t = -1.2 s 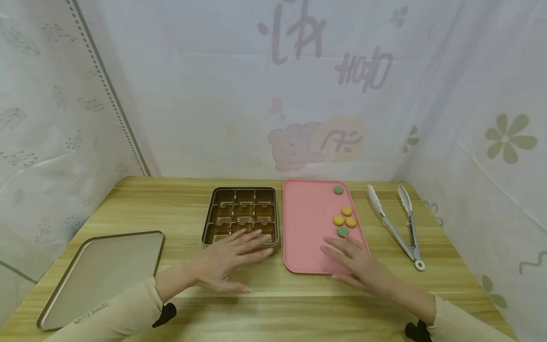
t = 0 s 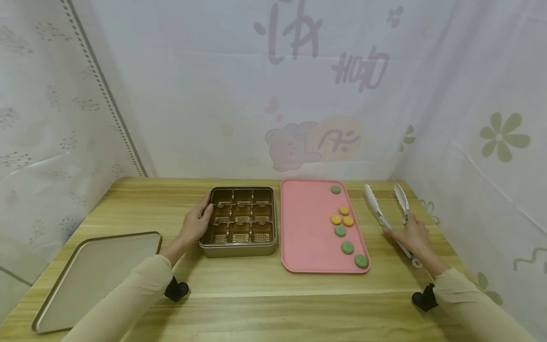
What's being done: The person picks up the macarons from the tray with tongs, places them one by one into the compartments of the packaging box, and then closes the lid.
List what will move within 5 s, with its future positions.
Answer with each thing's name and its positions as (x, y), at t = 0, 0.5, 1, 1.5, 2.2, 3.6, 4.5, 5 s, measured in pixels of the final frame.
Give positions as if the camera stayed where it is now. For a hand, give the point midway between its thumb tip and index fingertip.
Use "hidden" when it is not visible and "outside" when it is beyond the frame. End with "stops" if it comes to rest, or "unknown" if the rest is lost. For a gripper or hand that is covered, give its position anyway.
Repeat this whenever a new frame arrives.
metal tongs with white tips: (395, 224) (396, 220) (401, 235) (403, 264) (402, 264) (352, 230) (295, 229) (293, 228)
green macaron: (361, 260) (361, 260) (361, 260) (361, 260) (361, 259) (314, 222) (260, 231) (262, 239)
right hand: (391, 225) (393, 229) (403, 246) (413, 273) (408, 272) (357, 240) (297, 235) (295, 233)

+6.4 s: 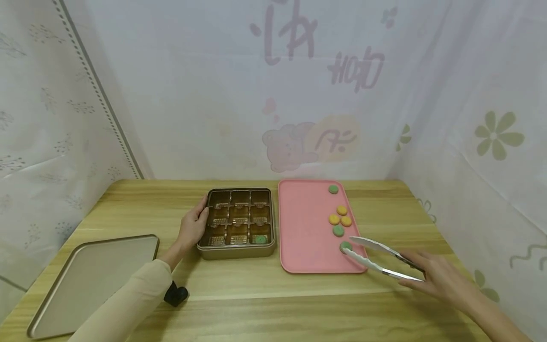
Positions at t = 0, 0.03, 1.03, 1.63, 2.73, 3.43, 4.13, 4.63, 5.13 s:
metal tongs with white tips: (388, 261) (388, 261) (384, 261) (366, 249) (282, 230) (268, 232) (284, 234) (351, 237) (370, 245)
green macaron: (345, 246) (345, 246) (345, 245) (328, 234) (246, 226) (235, 229) (239, 241) stops
right hand: (393, 270) (393, 271) (387, 268) (371, 256) (288, 239) (273, 237) (288, 242) (353, 247) (375, 256)

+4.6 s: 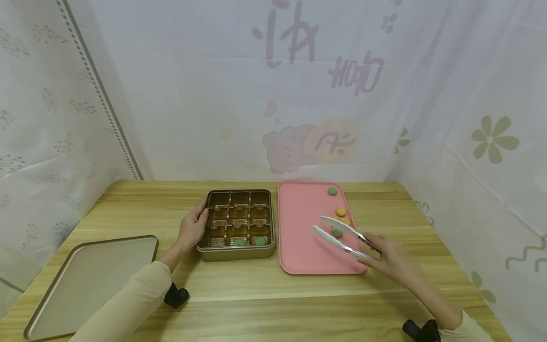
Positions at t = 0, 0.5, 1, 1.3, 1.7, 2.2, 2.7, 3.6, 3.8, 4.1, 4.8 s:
metal tongs with white tips: (350, 238) (369, 247) (366, 247) (366, 247) (358, 241) (323, 224) (293, 221) (295, 218) (306, 217) (330, 215) (353, 205)
green macaron: (337, 232) (337, 232) (337, 231) (337, 232) (329, 225) (294, 211) (263, 212) (260, 223) stops
right hand: (353, 249) (374, 258) (373, 258) (372, 257) (364, 250) (327, 236) (298, 231) (298, 229) (308, 228) (331, 225) (355, 215)

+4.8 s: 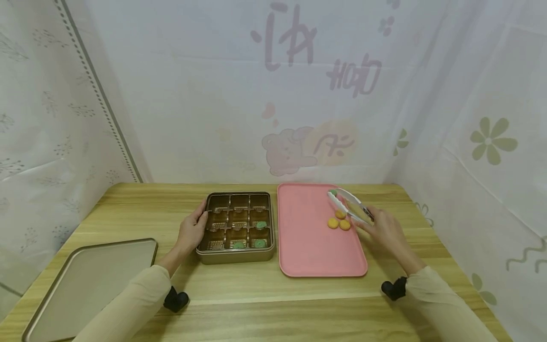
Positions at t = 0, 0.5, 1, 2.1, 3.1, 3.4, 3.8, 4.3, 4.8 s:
metal tongs with white tips: (353, 207) (352, 205) (350, 204) (349, 204) (300, 208) (277, 218) (264, 223) (266, 222) (290, 225)
green macaron: (332, 193) (332, 193) (333, 193) (332, 191) (273, 195) (247, 209) (238, 217) (240, 224) (240, 224)
right hand: (355, 217) (354, 218) (352, 216) (350, 216) (304, 220) (281, 229) (270, 232) (270, 232) (294, 237)

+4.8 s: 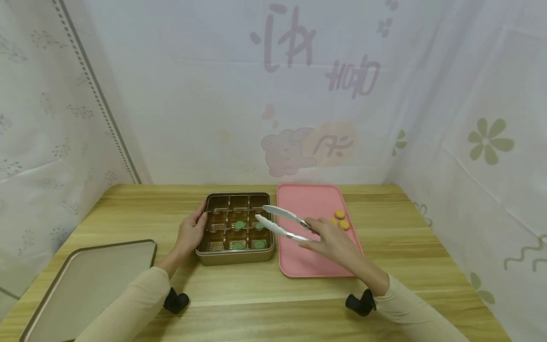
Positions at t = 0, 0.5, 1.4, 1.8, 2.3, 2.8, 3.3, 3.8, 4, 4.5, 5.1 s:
metal tongs with white tips: (290, 225) (355, 234) (368, 240) (367, 239) (365, 239) (363, 238) (363, 240) (366, 244) stops
right hand: (294, 237) (357, 248) (374, 251) (374, 249) (371, 251) (370, 253) (370, 254) (373, 257) stops

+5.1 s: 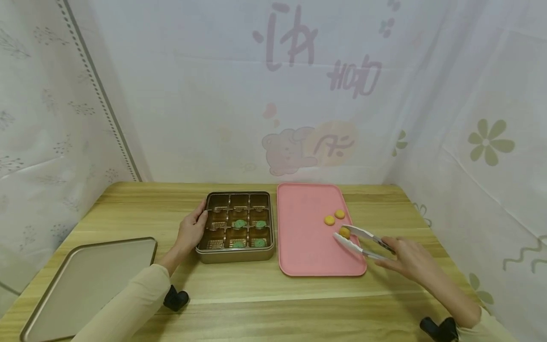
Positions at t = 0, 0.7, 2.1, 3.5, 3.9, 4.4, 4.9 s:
metal tongs with white tips: (366, 243) (373, 247) (365, 239) (277, 203) (276, 203) (284, 206) (331, 219)
yellow macaron: (344, 232) hidden (341, 229) (258, 195) (259, 201) (260, 207) (260, 207)
right hand: (372, 258) (377, 258) (369, 250) (281, 216) (279, 215) (285, 216) (332, 229)

